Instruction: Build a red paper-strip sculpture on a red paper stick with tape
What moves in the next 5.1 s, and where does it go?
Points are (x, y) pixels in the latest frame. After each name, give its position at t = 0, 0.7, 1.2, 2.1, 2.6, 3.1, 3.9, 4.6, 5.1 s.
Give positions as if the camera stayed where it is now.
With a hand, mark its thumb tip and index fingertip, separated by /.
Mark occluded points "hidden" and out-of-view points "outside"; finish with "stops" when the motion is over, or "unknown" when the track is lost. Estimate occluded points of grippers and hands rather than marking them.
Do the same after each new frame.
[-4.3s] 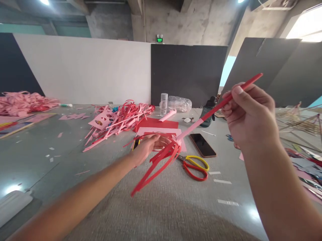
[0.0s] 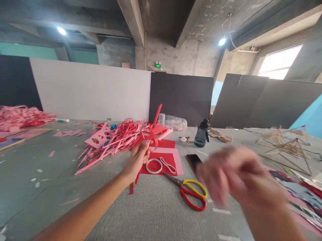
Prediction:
red paper stick: (150, 139) hidden hidden (140, 164) (160, 162) (154, 157) (113, 192) (186, 151) (167, 152)
red paper-strip sculpture with pink tube: (152, 138) (145, 132) (140, 132) (143, 134) (162, 151) (154, 145) (128, 133) (154, 175) (158, 196)
left hand: (149, 142)/(150, 147) (147, 139)/(149, 143) (144, 135)/(143, 139) (148, 141)/(149, 139) (172, 173)/(167, 173) (163, 164)/(156, 164) (129, 125)/(130, 128) (154, 183)/(159, 186) (152, 201)/(160, 197)
right hand: (208, 151)/(201, 150) (137, 181)/(140, 188) (134, 189)/(134, 199) (139, 186)/(141, 189) (141, 182)/(140, 175) (142, 187)/(141, 180) (140, 189)/(142, 195) (199, 163)/(190, 155) (169, 166)/(165, 161)

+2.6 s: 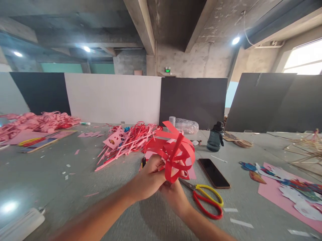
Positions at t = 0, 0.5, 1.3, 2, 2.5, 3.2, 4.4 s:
red paper stick: (173, 157) (167, 153) (139, 173) (198, 153) (178, 152) (189, 160) (189, 160)
red paper-strip sculpture with pink tube: (174, 151) (166, 145) (142, 133) (166, 176) (170, 199) (168, 207) (169, 202)
red paper sheet: (184, 171) (184, 171) (184, 171) (184, 171) (184, 171) (170, 166) (176, 157)
left hand: (184, 173)/(179, 173) (175, 164)/(168, 164) (143, 126)/(144, 129) (166, 184)/(171, 188) (164, 203)/(172, 200) (165, 208)/(177, 213) (164, 203)/(177, 204)
right hand: (153, 182)/(152, 175) (154, 187)/(153, 180) (152, 187)/(154, 195) (213, 168)/(203, 160) (180, 170)/(176, 164) (175, 172)/(174, 162) (186, 155)/(178, 152)

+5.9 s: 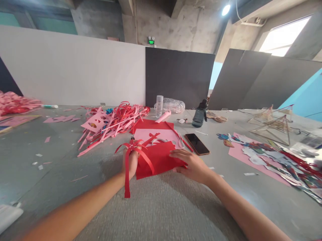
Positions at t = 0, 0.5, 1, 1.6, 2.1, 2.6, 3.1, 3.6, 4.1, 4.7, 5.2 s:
red paper-strip sculpture with pink tube: (133, 149) (130, 144) (128, 139) (134, 142) (158, 169) (151, 157) (158, 159) (165, 168) (165, 168) (156, 157) (155, 156)
pink paper sheet with cutouts: (157, 137) (157, 137) (157, 137) (157, 137) (157, 137) (157, 137) (157, 137) (157, 137) (149, 137) (149, 124) (159, 97)
squashed white tape loop: (179, 143) (179, 143) (179, 143) (181, 147) (181, 150) (180, 147) (177, 147) (161, 129) (163, 123) (164, 116) (175, 100)
right hand: (175, 167)/(169, 155) (189, 165)/(181, 153) (195, 163)/(185, 152) (186, 152)/(183, 150) (182, 152)/(179, 151) (188, 146)/(186, 151) (178, 153)/(175, 146) (161, 128)/(163, 126) (164, 134)/(164, 133) (165, 119)/(164, 118) (181, 99)/(180, 102)

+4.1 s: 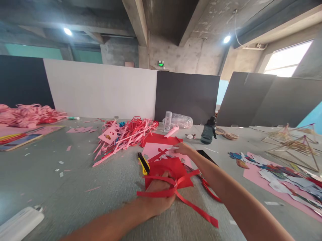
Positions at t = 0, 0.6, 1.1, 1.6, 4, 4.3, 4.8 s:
red paper-strip sculpture with pink tube: (175, 186) (165, 173) (164, 171) (138, 151) hidden (164, 174) (171, 176)
pink paper sheet with cutouts: (162, 153) (161, 141) (174, 118) (203, 174) (173, 220) stops
squashed white tape loop: (171, 138) (173, 131) (184, 117) (218, 151) (193, 159) (198, 158) (192, 157)
left hand: (174, 190)/(177, 189) (161, 173)/(168, 171) (162, 171)/(168, 167) (142, 155)/(141, 155) unknown
right hand: (172, 148)/(173, 148) (174, 134)/(173, 133) (190, 116)/(189, 119) (211, 155)/(222, 161) (192, 160)/(191, 168) (193, 165)/(194, 161) (191, 162)/(191, 167)

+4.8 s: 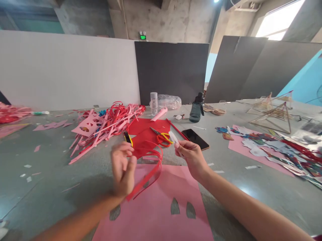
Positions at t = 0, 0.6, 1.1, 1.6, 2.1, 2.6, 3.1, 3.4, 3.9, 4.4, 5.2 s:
squashed white tape loop: (174, 139) (158, 161) (161, 188) (159, 198) (161, 199) (150, 193) (160, 183) (160, 190) (162, 192) (154, 160) (162, 160)
left hand: (131, 156)/(130, 148) (154, 162)/(156, 164) (153, 164)/(156, 169) (155, 168)/(158, 170) (154, 170)/(157, 172) (154, 168)/(156, 169) (154, 168)/(158, 168) (152, 168)/(157, 167) (154, 169)/(156, 169) (149, 163)/(150, 155) (162, 169)/(162, 173)
right hand: (174, 145)/(176, 149) (164, 160)/(163, 160) (161, 176)/(156, 177) (159, 181)/(156, 178) (158, 180)/(155, 182) (157, 187)/(155, 192) (162, 178)/(156, 177) (160, 177)/(155, 178) (162, 180)/(161, 183) (179, 160)/(181, 160) (170, 177)/(168, 178)

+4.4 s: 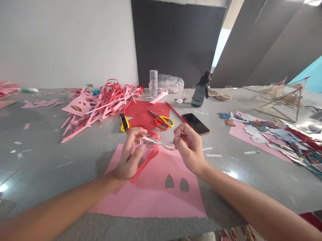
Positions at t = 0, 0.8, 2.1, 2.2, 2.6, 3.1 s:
squashed white tape loop: (150, 140) (159, 140) (146, 127) (157, 128) (167, 134) (170, 147)
left hand: (144, 143)/(146, 135) (159, 150)/(158, 154) (149, 133)/(149, 139) (151, 135)/(151, 141) (158, 145)/(157, 149) (161, 154)/(161, 156)
right hand: (177, 141)/(180, 142) (167, 158)/(164, 158) (176, 146)/(170, 152) (180, 137)/(173, 139) (167, 151)/(159, 151) (180, 183)/(168, 177)

